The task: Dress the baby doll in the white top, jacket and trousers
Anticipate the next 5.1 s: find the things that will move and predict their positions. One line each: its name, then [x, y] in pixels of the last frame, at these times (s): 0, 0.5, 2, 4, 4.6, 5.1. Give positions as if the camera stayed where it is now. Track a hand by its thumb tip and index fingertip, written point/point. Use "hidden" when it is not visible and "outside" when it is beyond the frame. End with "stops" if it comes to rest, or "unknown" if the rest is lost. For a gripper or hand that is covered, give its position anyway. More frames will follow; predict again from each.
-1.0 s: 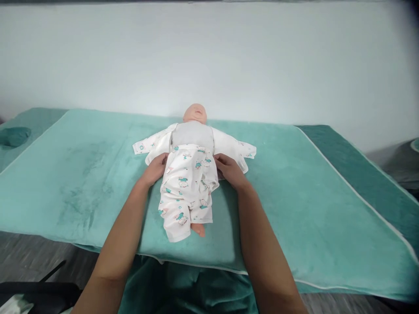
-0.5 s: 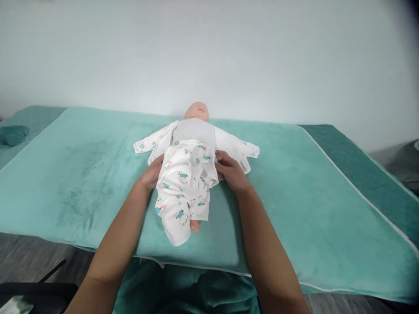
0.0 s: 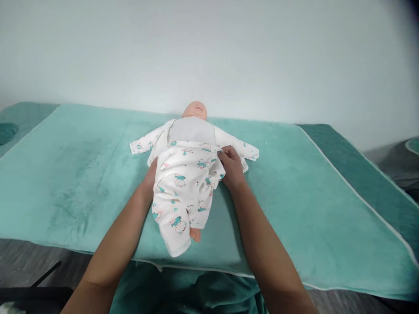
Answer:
right hand: [216, 153]/[223, 155] [210, 154]/[211, 155] [208, 162]/[211, 159] [206, 153]/[202, 154] [210, 152]/[208, 154] [213, 147]/[212, 145]

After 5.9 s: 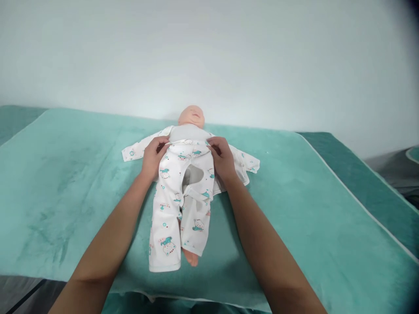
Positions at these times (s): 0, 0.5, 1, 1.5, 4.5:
white printed baby trousers: [183, 194] [186, 187] stops
left hand: [170, 145]/[170, 144] [171, 133]/[169, 135] [169, 130]/[168, 136] [170, 135]/[177, 132] unknown
right hand: [209, 147]/[209, 149] [208, 137]/[211, 141] [206, 134]/[210, 138] [206, 138]/[203, 133] [205, 154]/[200, 153]

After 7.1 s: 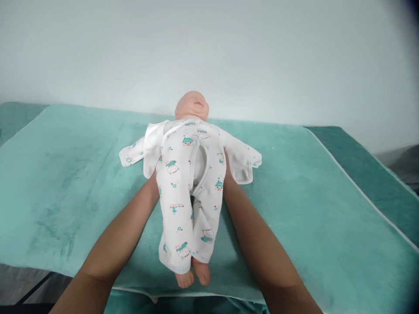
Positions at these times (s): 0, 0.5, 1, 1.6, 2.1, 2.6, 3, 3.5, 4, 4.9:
baby doll: hidden [193, 131] [189, 136] [190, 143] stops
white printed baby trousers: hidden [192, 186] [190, 183] [188, 189] [189, 190] [189, 193] [190, 194] [191, 194] [192, 191] [192, 197]

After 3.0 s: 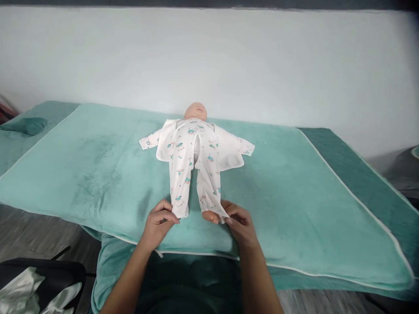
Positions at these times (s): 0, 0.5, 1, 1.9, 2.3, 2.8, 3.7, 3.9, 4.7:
left hand: [178, 219]/[179, 223] [182, 216]/[183, 209] [194, 217]/[197, 217] [194, 219]/[196, 222] [176, 216]/[177, 217] [170, 167]/[172, 159] [179, 167]/[184, 160] [178, 166]/[184, 159] [175, 164]/[174, 168]
right hand: [226, 219]/[224, 221] [209, 219]/[211, 213] [209, 218]/[215, 216] [212, 220]/[216, 223] [223, 209]/[224, 224] [211, 166]/[208, 161] [196, 170]/[193, 159] [198, 167]/[193, 160] [204, 169]/[201, 168]

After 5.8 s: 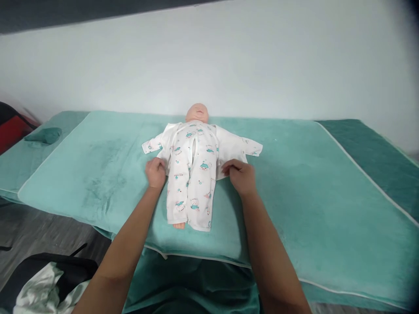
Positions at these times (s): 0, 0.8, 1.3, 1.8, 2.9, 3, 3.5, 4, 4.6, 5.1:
left hand: [158, 165]/[164, 167] [160, 158]/[158, 155] [161, 159]/[162, 156] [162, 158]/[161, 156] [184, 168]/[191, 161] [174, 171]/[179, 160] [172, 171]/[171, 170] [168, 177]/[168, 177] [157, 172]/[158, 166] [145, 149]/[148, 140]
right hand: [233, 171]/[224, 168] [254, 162]/[258, 162] [237, 146]/[232, 145] [204, 136]/[205, 146] [201, 141]/[197, 134] [201, 142]/[197, 133] [218, 148]/[212, 138] [215, 182]/[212, 176] [225, 181]/[220, 180] [253, 146]/[255, 142]

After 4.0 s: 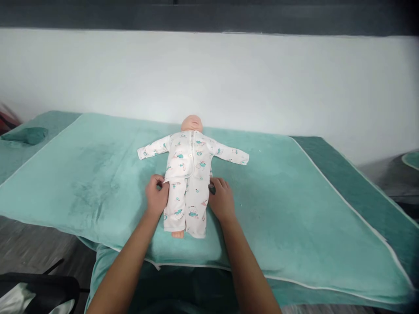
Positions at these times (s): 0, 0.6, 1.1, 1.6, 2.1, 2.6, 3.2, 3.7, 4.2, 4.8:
left hand: [165, 182]/[164, 183] [153, 177]/[155, 172] [141, 154]/[144, 145] [132, 153]/[134, 150] [128, 150]/[130, 146] [187, 132]/[189, 131] stops
right hand: [209, 188]/[206, 182] [219, 187]/[214, 186] [242, 155]/[244, 153] [250, 153]/[250, 151] [189, 132]/[195, 135] [193, 130]/[196, 136] [196, 125]/[196, 130] [197, 131]/[197, 135] [195, 131]/[195, 136] [192, 136]/[192, 137]

